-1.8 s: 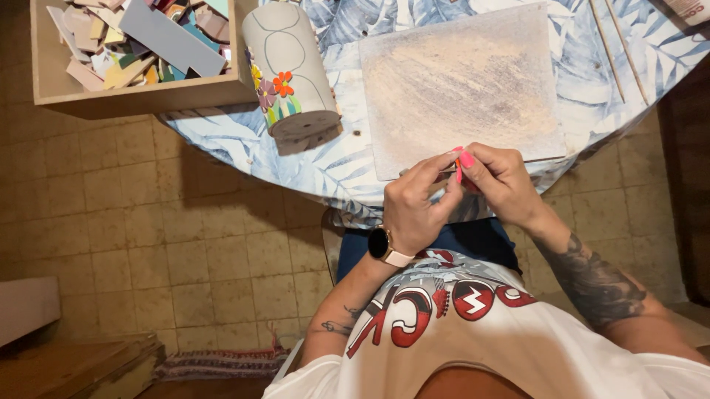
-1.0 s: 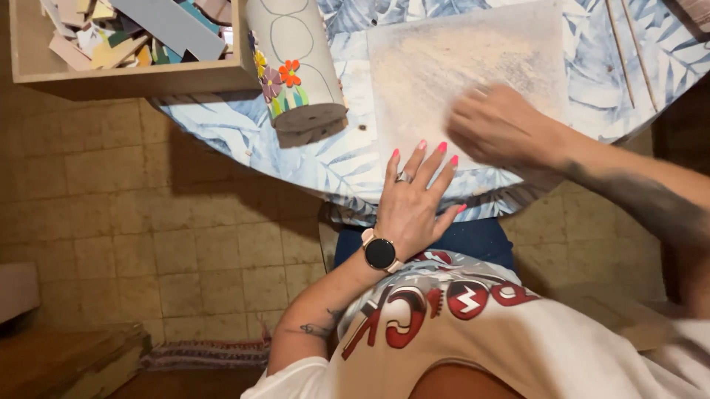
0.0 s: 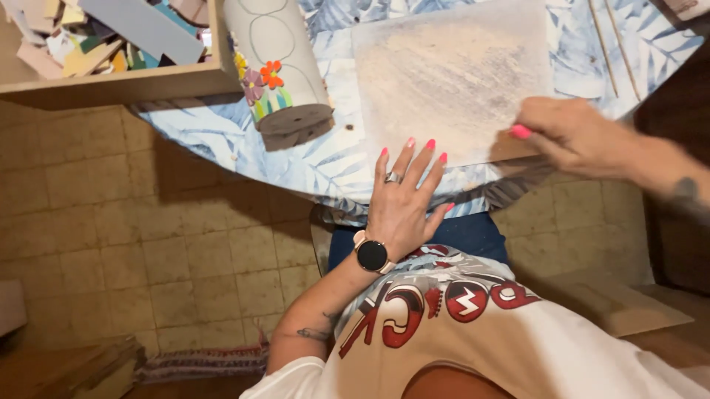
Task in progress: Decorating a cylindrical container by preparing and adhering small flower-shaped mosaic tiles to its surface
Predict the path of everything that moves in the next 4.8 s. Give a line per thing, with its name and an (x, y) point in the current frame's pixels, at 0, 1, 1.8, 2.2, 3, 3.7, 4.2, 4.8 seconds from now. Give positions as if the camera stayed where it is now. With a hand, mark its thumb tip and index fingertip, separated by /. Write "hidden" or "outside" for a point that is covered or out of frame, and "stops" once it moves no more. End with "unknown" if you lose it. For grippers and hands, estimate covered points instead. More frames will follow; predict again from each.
small orange petal-shaped tile: hidden (448, 157) hidden hidden (435, 154) (427, 155) (431, 154) (436, 152)
left hand: (451, 205)/(444, 159) (449, 166)/(449, 148) (445, 203)/(435, 166) (443, 207)/(434, 168) (435, 168)/(430, 152) (426, 161)/(432, 142) (424, 161)/(432, 148) (431, 162)/(430, 146)
right hand: (523, 134)/(529, 143) (452, 157)/(449, 179) (455, 146)/(468, 146) (377, 82)/(396, 96) (438, 154)/(441, 174) (436, 149)/(442, 176) (439, 147)/(446, 175) (443, 142)/(447, 172)

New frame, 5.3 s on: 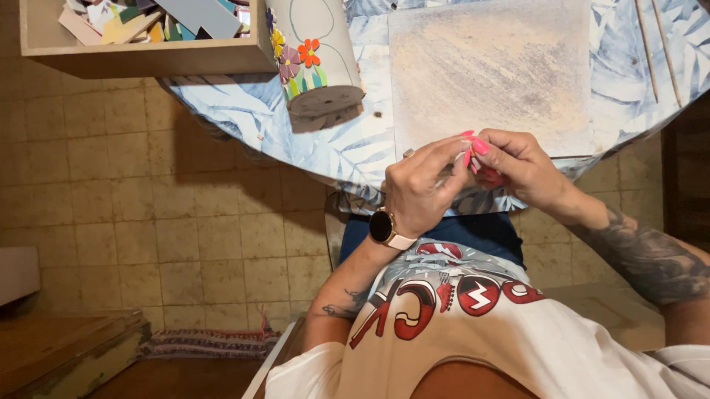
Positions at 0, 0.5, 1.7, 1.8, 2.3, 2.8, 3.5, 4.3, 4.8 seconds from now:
small orange petal-shaped tile: (471, 147) (470, 147) hidden hidden (473, 141) hidden hidden hidden (462, 123)
left hand: (467, 152)/(475, 143) (460, 156)/(465, 141) (457, 159)/(457, 127) (465, 156)/(466, 124) (466, 152)/(472, 137) (475, 196)/(458, 151) (472, 204)/(457, 154) (475, 176)/(459, 133) (459, 134)/(461, 113)
right hand: (477, 146)/(479, 169) (476, 140)/(471, 165) (497, 119)/(510, 134) (479, 140)/(484, 152) (480, 133)/(487, 157) (503, 138)/(512, 138) (492, 142)/(501, 142) (525, 110)/(535, 107) (470, 118)/(474, 138)

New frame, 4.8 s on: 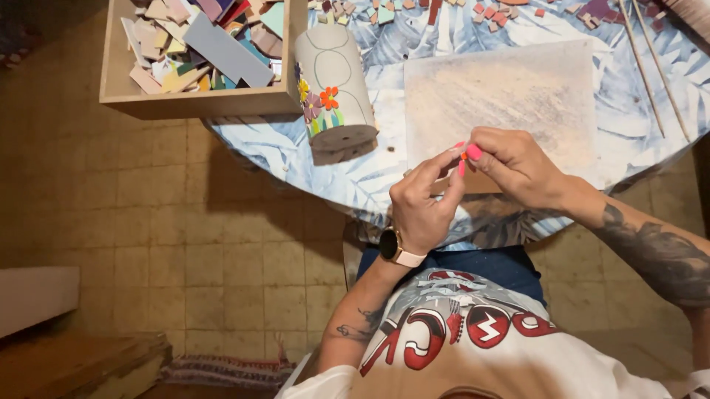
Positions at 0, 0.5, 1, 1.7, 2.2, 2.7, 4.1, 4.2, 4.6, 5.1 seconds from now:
small orange petal-shaped tile: (464, 157) hidden hidden hidden (451, 168) (452, 165) hidden hidden (332, 89) (333, 89)
left hand: (459, 167)/(460, 149) (476, 189)/(466, 164) (476, 219)/(460, 176) (474, 164)/(467, 148) (446, 178)/(453, 155) (450, 173)/(454, 152) (330, 162)/(352, 132) (321, 161)/(341, 144) (279, 146)/(273, 139) (266, 143)/(272, 140)
right hand: (471, 153)/(477, 171) (485, 163)/(493, 165) (416, 118)/(431, 117) (463, 164)/(465, 181) (457, 157)/(453, 183) (466, 162)/(455, 186) (360, 98)/(347, 91) (351, 96)/(340, 89) (337, 95)/(338, 83) (341, 98)/(341, 82)

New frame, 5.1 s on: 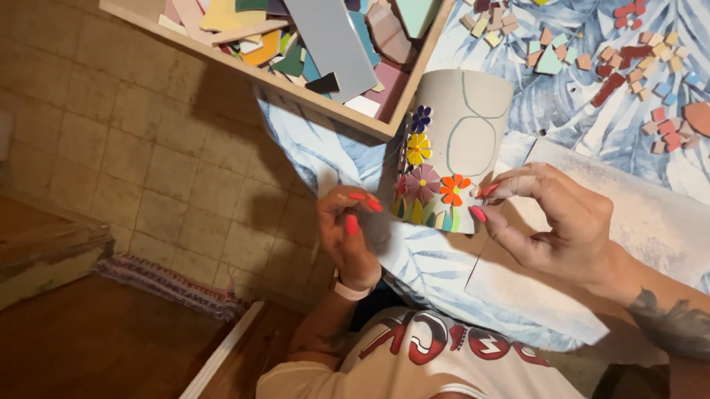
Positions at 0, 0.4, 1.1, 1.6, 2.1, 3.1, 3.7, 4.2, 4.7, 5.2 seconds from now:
right hand: (479, 212)/(493, 195) (482, 205)/(489, 193) (486, 217)/(476, 203) (483, 209)/(493, 190) (479, 206)/(489, 190) (477, 206)/(491, 189) (481, 209)/(494, 190) (484, 188)/(480, 174) stops

